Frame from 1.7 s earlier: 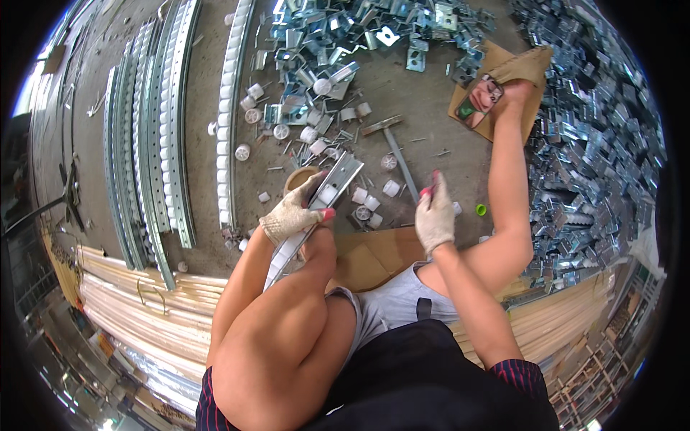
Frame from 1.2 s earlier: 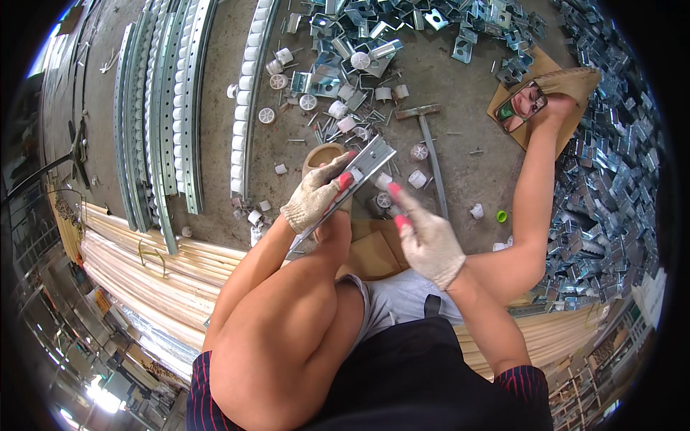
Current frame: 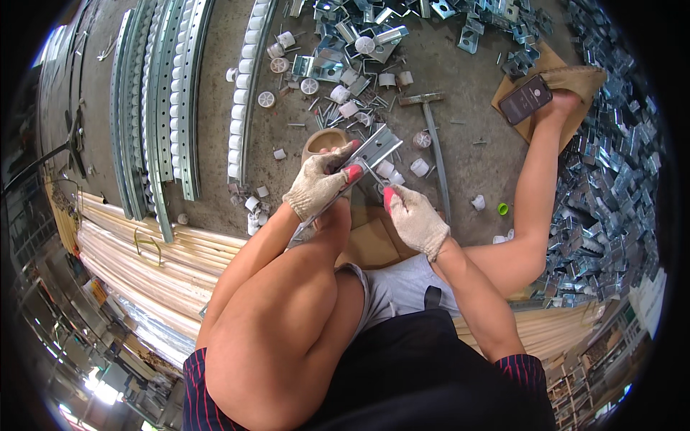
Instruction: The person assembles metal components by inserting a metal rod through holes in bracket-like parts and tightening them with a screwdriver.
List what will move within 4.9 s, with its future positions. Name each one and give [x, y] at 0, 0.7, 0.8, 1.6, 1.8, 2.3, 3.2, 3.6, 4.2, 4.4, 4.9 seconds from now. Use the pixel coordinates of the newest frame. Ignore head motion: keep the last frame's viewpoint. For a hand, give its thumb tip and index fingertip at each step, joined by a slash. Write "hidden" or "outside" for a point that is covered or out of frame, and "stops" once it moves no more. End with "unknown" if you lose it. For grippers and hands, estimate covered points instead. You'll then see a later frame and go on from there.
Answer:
yellow-handled screwdriver: [388, 189] [395, 182] [392, 186] [403, 184] [401, 181] [398, 184] [395, 184] [390, 184] stops
right hand: [390, 194]/[386, 197] [397, 186]/[393, 186] [394, 190]/[390, 191] [403, 185]/[405, 198] [402, 182]/[402, 192] [397, 187]/[398, 193] [402, 194]/[382, 167] [401, 198]/[378, 171] [395, 201]/[380, 172] [392, 191]/[376, 165] [394, 193]/[377, 165]

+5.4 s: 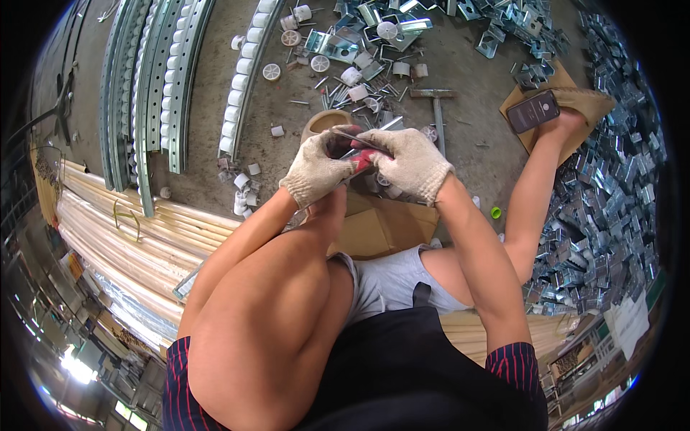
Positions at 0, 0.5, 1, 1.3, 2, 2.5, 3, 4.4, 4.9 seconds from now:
metal rail with white rollers: [300, 215] [299, 217] [300, 218] [299, 214] [272, 202] [271, 204] [275, 201] [269, 201] [270, 199]
yellow-handled screwdriver: [386, 153] [417, 131] [398, 176] [392, 169] [400, 175] [395, 176] [388, 160] [385, 157] [382, 159]
left hand: [365, 163]/[359, 133] [363, 164]/[359, 136] [363, 164]/[360, 139] [362, 162]/[357, 139] [365, 166]/[357, 144] [366, 165]/[356, 144] [363, 171]/[355, 145] [349, 155]/[350, 136] [349, 138]/[344, 142]
right hand: [371, 156]/[359, 143] [394, 136]/[404, 126] [400, 185]/[386, 157] [386, 175]/[377, 148] [392, 186]/[384, 159] [392, 185]/[384, 157] [383, 168]/[385, 149] [373, 163]/[374, 155] [372, 162]/[367, 156]

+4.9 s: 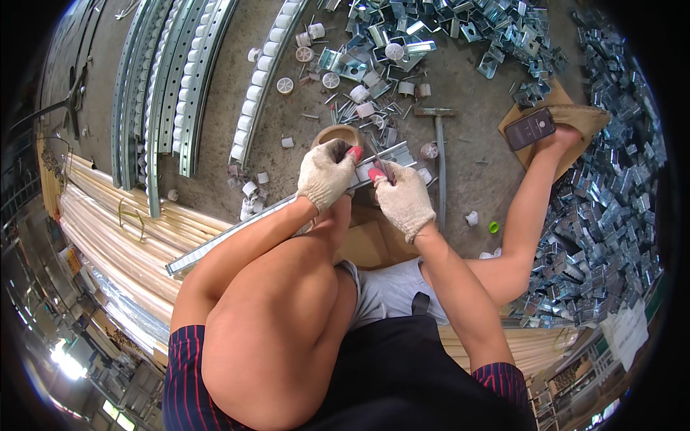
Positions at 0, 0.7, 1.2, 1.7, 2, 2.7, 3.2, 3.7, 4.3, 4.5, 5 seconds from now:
metal rail with white rollers: [278, 206] [275, 209] [275, 206] [271, 210] [290, 210] [291, 214] [289, 211] [292, 215] [306, 211] [302, 217] [242, 206]
yellow-handled screwdriver: [386, 172] [386, 177] [388, 181] [387, 179] [388, 181] [385, 179] [388, 180] [388, 184] [473, 179] [472, 168] [472, 168]
left hand: [356, 152]/[351, 156] [352, 153]/[347, 151] [344, 149]/[345, 150] [349, 185]/[356, 168] [348, 166]/[349, 159] [353, 179]/[358, 167] [350, 159]/[346, 157] [347, 168]/[347, 162] [392, 185]/[382, 150] [391, 164]/[373, 147] [381, 171]/[370, 157]
right hand: [376, 175]/[372, 170] [368, 182]/[372, 168] [363, 186]/[372, 166] [363, 187]/[372, 167] [363, 187]/[373, 167] [372, 181]/[373, 169] [374, 180]/[372, 169] [369, 179]/[368, 168] [473, 149]/[480, 145] [493, 107]/[501, 103] [498, 74]/[512, 69]

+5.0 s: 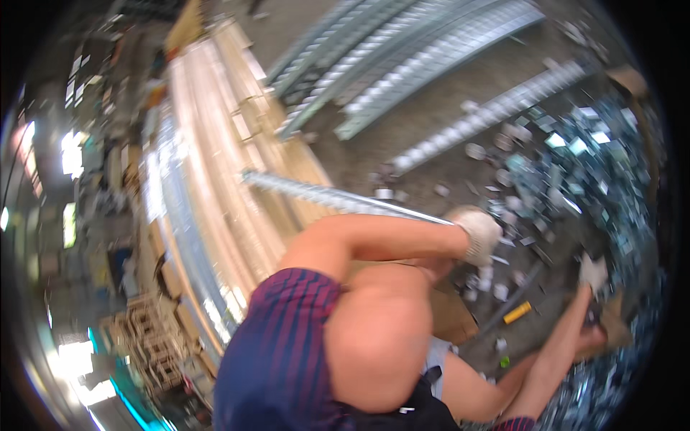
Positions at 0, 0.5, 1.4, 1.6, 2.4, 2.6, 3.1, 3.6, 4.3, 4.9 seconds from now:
metal rail with white rollers: [361, 205] [387, 212] [390, 216] [392, 217] [387, 217] [383, 217] [375, 219] [378, 221] [376, 221] [386, 221]
zinc-plated metal end bracket: hidden hidden [601, 278] [601, 278] [604, 279] [548, 285] [506, 271] [495, 267] stops
left hand: [477, 263]/[475, 247] [477, 265]/[483, 242] [464, 258]/[462, 233] [467, 260]/[466, 235] [469, 263]/[469, 236] [465, 260]/[468, 232] [464, 274]/[471, 236] [459, 280]/[472, 243] [453, 272]/[473, 249] [462, 267]/[478, 249]
right hand: [587, 248]/[598, 250] [556, 275]/[561, 275] [557, 245]/[569, 238] [563, 254]/[572, 247] [602, 289]/[609, 282] [539, 292]/[559, 275] [502, 272]/[508, 270] [509, 271]/[515, 254] [498, 275]/[510, 259] [497, 274]/[515, 255]

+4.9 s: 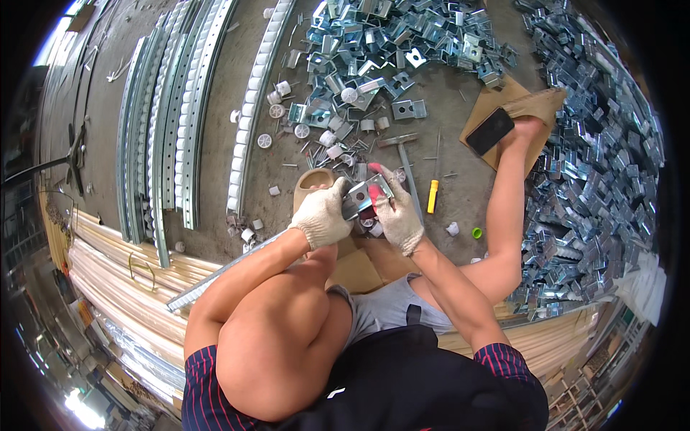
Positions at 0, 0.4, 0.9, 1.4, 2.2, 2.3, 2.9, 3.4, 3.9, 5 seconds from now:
metal rail with white rollers: [257, 248] [259, 250] [255, 242] [268, 232] [257, 239] [255, 241] [248, 245] [257, 242] [263, 229] [291, 240]
metal-handled hammer: [410, 176] [410, 176] [416, 174] [454, 216] [457, 189] [401, 203] [388, 201] [431, 181] [417, 165] [415, 163]
zinc-plated metal end bracket: [367, 194] [364, 194] [352, 182] [378, 173] [373, 174] [366, 177] [359, 177] [362, 182] [351, 174] [329, 148]
left hand: [348, 219]/[346, 194] [350, 221]/[343, 193] [346, 210]/[334, 176] [368, 206]/[356, 169] [362, 208]/[345, 159] [362, 208]/[343, 158] [362, 206]/[337, 164] [354, 206]/[337, 171] [293, 231]/[274, 215] [292, 214]/[289, 201]
right hand: [375, 196]/[374, 167] [383, 207]/[395, 167] [428, 195]/[428, 181] [450, 227]/[449, 192] [444, 220]/[444, 185] [433, 226]/[429, 193] [415, 233]/[407, 204] [435, 199]/[435, 173] [407, 196]/[410, 183] [370, 222]/[380, 206]

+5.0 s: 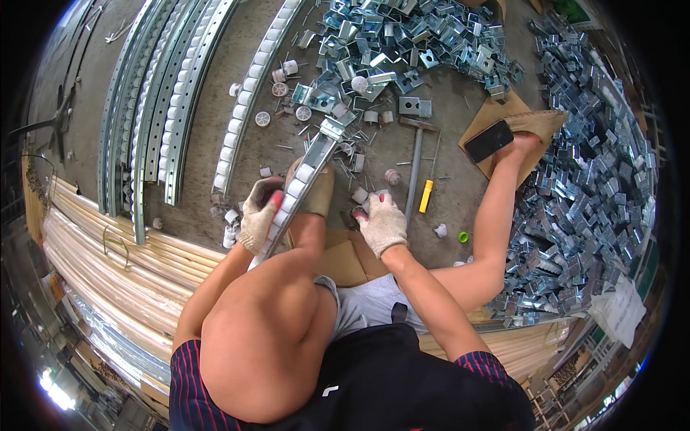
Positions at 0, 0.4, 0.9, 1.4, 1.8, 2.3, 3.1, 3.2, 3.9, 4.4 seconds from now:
metal rail with white rollers: [278, 224] [282, 218] [282, 216] [281, 215] [281, 215] [283, 212] stops
white plastic roller wheel: [368, 206] [357, 202] [303, 192] [302, 193] [301, 190] [296, 189] [296, 190] [297, 190] [299, 191] [301, 198]
short metal axle pin: hidden hidden hidden hidden hidden hidden hidden [378, 144] [309, 186] [316, 198]
left hand: [283, 197]/[280, 183] [315, 209]/[301, 177] [313, 206]/[301, 178] [310, 208]/[302, 181] [308, 206]/[299, 178] [307, 202]/[294, 175] [304, 201]/[292, 174] [303, 202]/[291, 175] [306, 207]/[296, 178] [308, 215]/[305, 183]
right hand: [360, 214]/[371, 200] [360, 207]/[363, 191] [332, 203]/[327, 185] [325, 204]/[321, 191] [334, 205]/[317, 193] [389, 194]/[387, 179] [379, 147]/[378, 141] [381, 147]/[381, 139] [318, 189]/[315, 178] [322, 203]/[320, 195]

